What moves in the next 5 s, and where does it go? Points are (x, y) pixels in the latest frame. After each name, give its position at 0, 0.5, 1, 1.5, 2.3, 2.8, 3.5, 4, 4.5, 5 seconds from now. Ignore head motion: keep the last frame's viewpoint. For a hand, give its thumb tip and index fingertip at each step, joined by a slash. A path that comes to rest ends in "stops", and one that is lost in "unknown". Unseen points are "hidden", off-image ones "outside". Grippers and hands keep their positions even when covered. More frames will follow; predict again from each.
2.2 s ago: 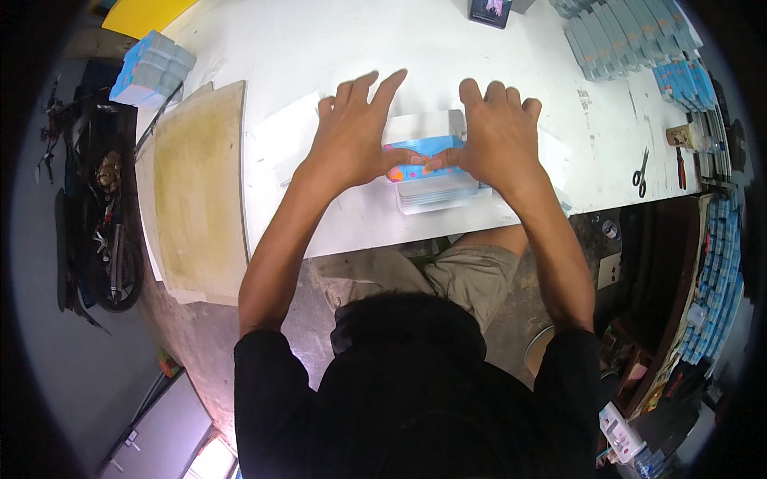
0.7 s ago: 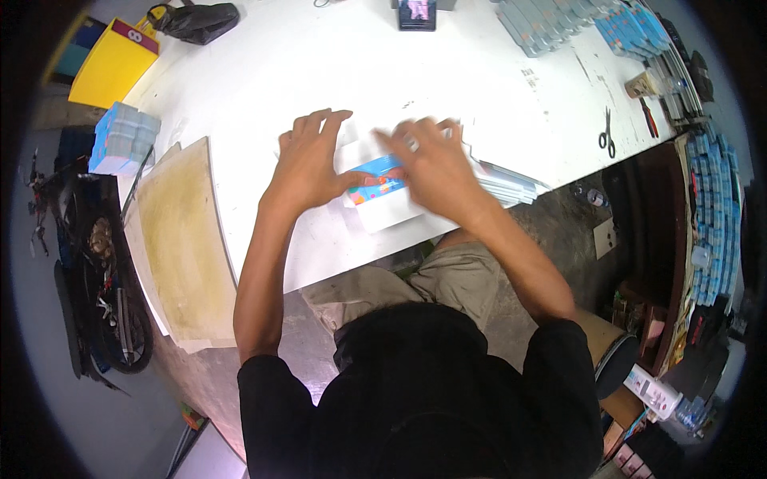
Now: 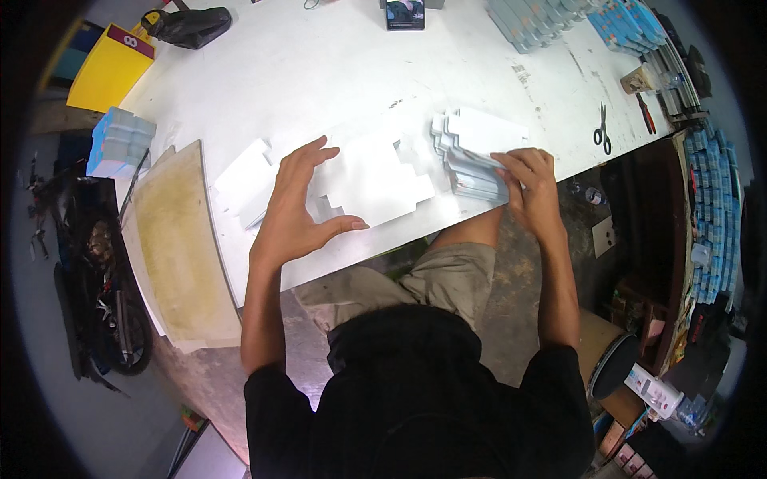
blue and white carton blank: (482, 139) (470, 126) (469, 143) (470, 135) (470, 135) (470, 135) hidden hidden hidden hidden
blue and white carton blank: (372, 182) (372, 182) (372, 182) (370, 182) (367, 177) (361, 177) (475, 139) stops
left hand: (355, 227)/(334, 152) (359, 216)/(346, 160) (360, 215)/(339, 176) (375, 226)/(349, 193) (355, 178)/(335, 118) (357, 180)/(333, 107) (372, 226)/(344, 188) (359, 182)/(348, 140) (339, 146)/(335, 105) (329, 150)/(313, 86)
right hand: (500, 172)/(495, 155) (475, 163)/(469, 149) (491, 181)/(480, 163) (432, 209)/(424, 179) (382, 163)/(397, 127) (388, 160)/(371, 139) (404, 215)/(392, 187) (385, 162)/(389, 137) (344, 131)/(341, 94) (378, 165)/(356, 140)

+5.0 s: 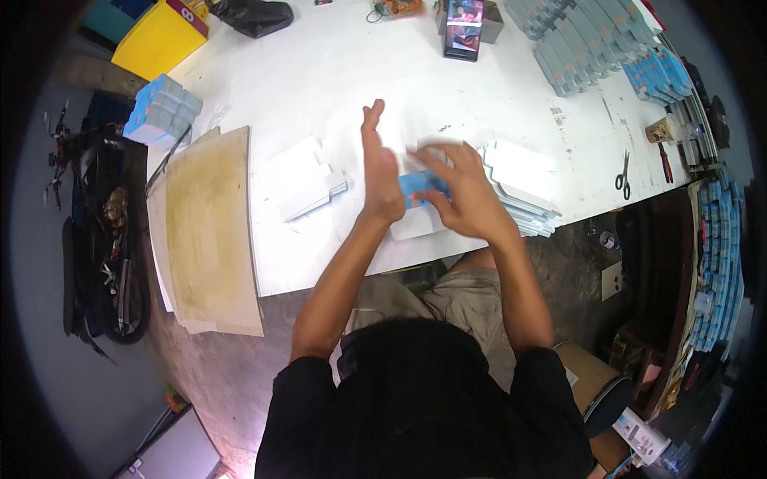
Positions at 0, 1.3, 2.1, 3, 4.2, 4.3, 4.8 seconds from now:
blue and white carton blank: (419, 186) (526, 168) hidden hidden hidden hidden hidden
blue and white carton blank: hidden (409, 194) (526, 169) (527, 169) hidden hidden hidden
blue and white carton blank: hidden hidden (419, 196) (410, 196) (528, 162) stops
left hand: (397, 160)/(382, 98) (397, 195)/(394, 149) (407, 245)/(394, 201) (392, 202)/(392, 141) (401, 240)/(397, 199) (395, 224)/(399, 188) (389, 195)/(377, 127)
right hand: (427, 183)/(411, 156) (421, 180)/(431, 154) (532, 214)/(530, 194) (425, 178)/(433, 150) (428, 235)/(424, 218) (426, 222)/(426, 209) (416, 184)/(436, 146)

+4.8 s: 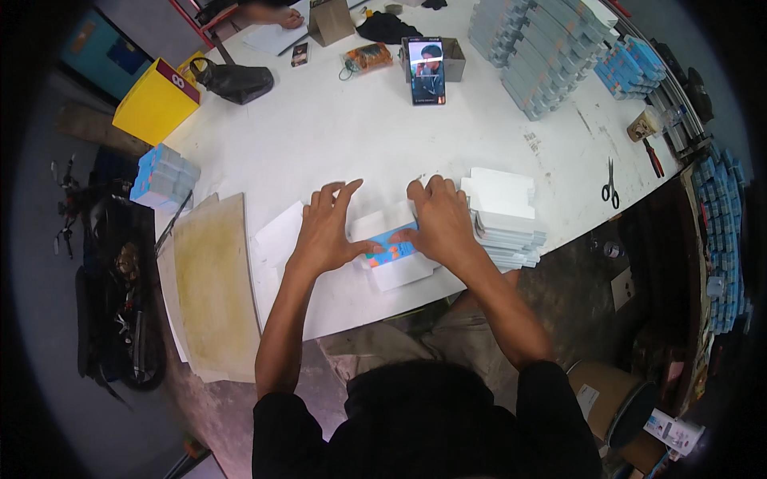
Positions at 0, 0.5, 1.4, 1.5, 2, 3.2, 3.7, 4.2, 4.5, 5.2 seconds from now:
blue and white carton blank: (391, 243) (464, 201) (505, 196) (505, 196) (505, 196) hidden hidden hidden hidden hidden
blue and white carton blank: hidden (395, 250) (390, 250) (391, 247) (392, 240) (506, 190) (506, 190) hidden hidden hidden
blue and white carton blank: hidden hidden hidden hidden hidden (389, 248) (410, 242) (510, 189) stops
left hand: (373, 248)/(355, 185) (384, 277)/(360, 224) (382, 259)/(375, 220) (381, 254)/(373, 206) (387, 267)/(366, 203) (380, 255)/(375, 214) (389, 287)/(355, 253) (396, 289)/(379, 256) (396, 292)/(376, 265) (385, 252)/(374, 212)
right hand: (397, 235)/(411, 196) (482, 251)/(466, 233) (403, 248)/(412, 221) (400, 239)/(414, 205) (435, 259)/(411, 244) (398, 238)/(403, 219) (456, 255)/(436, 243) (442, 284)/(440, 257) (416, 283)/(413, 266) (401, 245)/(411, 208)

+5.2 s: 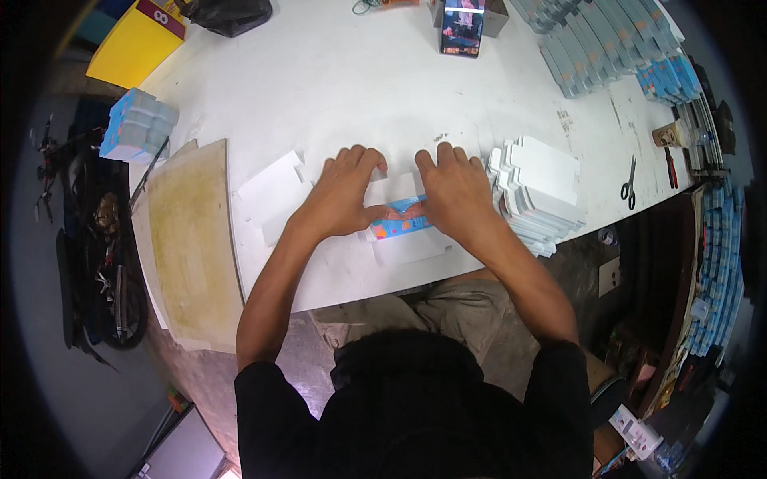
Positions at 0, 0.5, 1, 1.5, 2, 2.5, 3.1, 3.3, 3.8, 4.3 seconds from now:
blue and white carton blank: (399, 216) (396, 218) (547, 172) (546, 166) (546, 166) (546, 166) hidden hidden hidden hidden
blue and white carton blank: hidden hidden (411, 216) (407, 216) (400, 210) (401, 204) (557, 161) (547, 160) stops
left hand: (391, 216)/(383, 168) (390, 217)/(379, 158) (400, 262)/(378, 228) (395, 259)/(379, 229) (382, 210)/(374, 146) (384, 211)/(366, 148) (401, 259)/(375, 219) (396, 264)/(371, 225) (391, 250)/(378, 220) (383, 209)/(368, 144)
right hand: (410, 209)/(426, 168) (417, 215)/(410, 194) (539, 222)/(546, 202) (422, 255)/(419, 240) (407, 200)/(426, 155) (406, 202)/(428, 164) (570, 216)/(567, 197) (524, 229)/(532, 204) (422, 248)/(422, 235) (406, 198)/(427, 163)

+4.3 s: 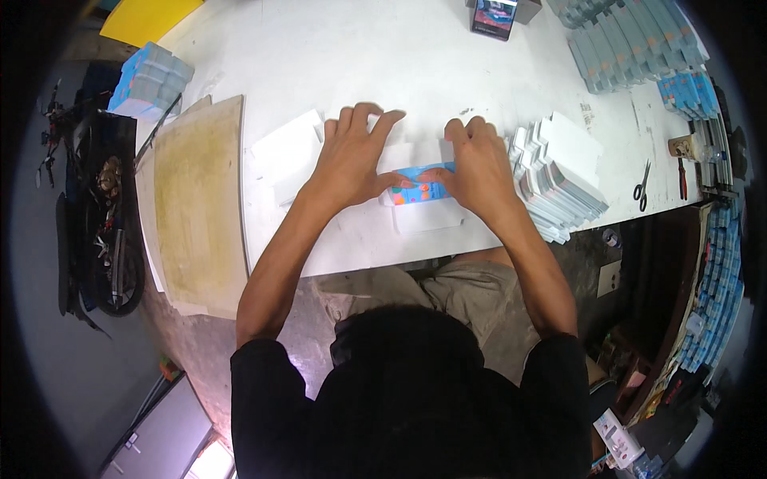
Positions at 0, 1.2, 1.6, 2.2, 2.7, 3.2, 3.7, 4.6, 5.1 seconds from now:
blue and white carton blank: (421, 182) (575, 146) (575, 146) (575, 146) (575, 146) hidden hidden hidden hidden
blue and white carton blank: hidden (424, 198) (428, 195) (416, 184) (435, 193) (582, 148) (582, 148) (582, 148) hidden
blue and white carton blank: hidden hidden hidden hidden hidden (425, 186) (423, 195) (411, 179) (597, 125)
left hand: (403, 180)/(395, 113) (408, 196)/(402, 178) (412, 231)/(405, 194) (399, 189)/(404, 126) (417, 206)/(401, 137) (406, 188)/(406, 169) (418, 226)/(402, 200) (402, 179)/(390, 117) (413, 178)/(403, 142)
right hand: (428, 171)/(453, 138) (470, 236)/(472, 205) (441, 226)/(436, 212) (426, 177)/(443, 152) (471, 228)/(456, 208) (572, 194)/(578, 176) (442, 226)/(440, 212) (433, 166)/(436, 141) (602, 198)/(602, 177)

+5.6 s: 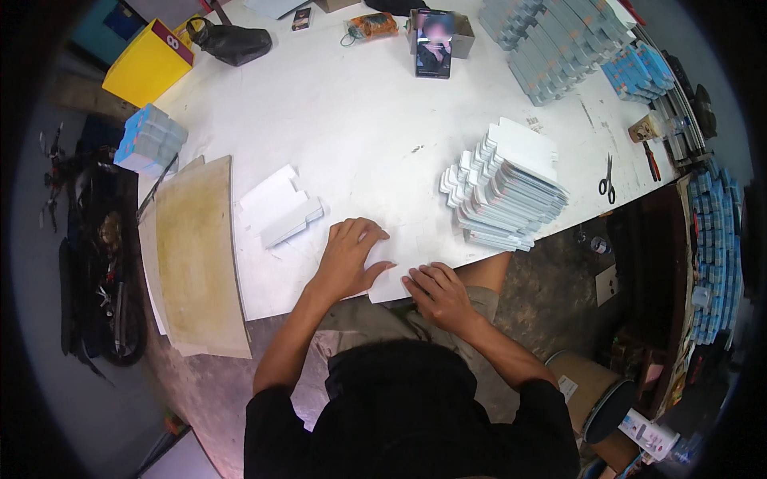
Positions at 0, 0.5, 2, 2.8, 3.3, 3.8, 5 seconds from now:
stack of blue and white carton blanks: (506, 189) (506, 189) (461, 214) (414, 207) (415, 189) (407, 222) (386, 225)
blue and white carton blank: (398, 266) (390, 259) (489, 213) (416, 214) hidden hidden hidden
left hand: (390, 265)/(387, 237) (378, 270)/(376, 220) (436, 236)/(408, 206) (398, 211)/(374, 171) (389, 226)/(372, 153) (405, 264)/(402, 164) (394, 265)/(381, 221)
right hand: (417, 298)/(403, 278) (405, 259)/(413, 230) (484, 222)/(482, 209) (416, 232)/(429, 209) (403, 221)/(481, 173) (425, 242)/(428, 167) (414, 258)/(428, 182)

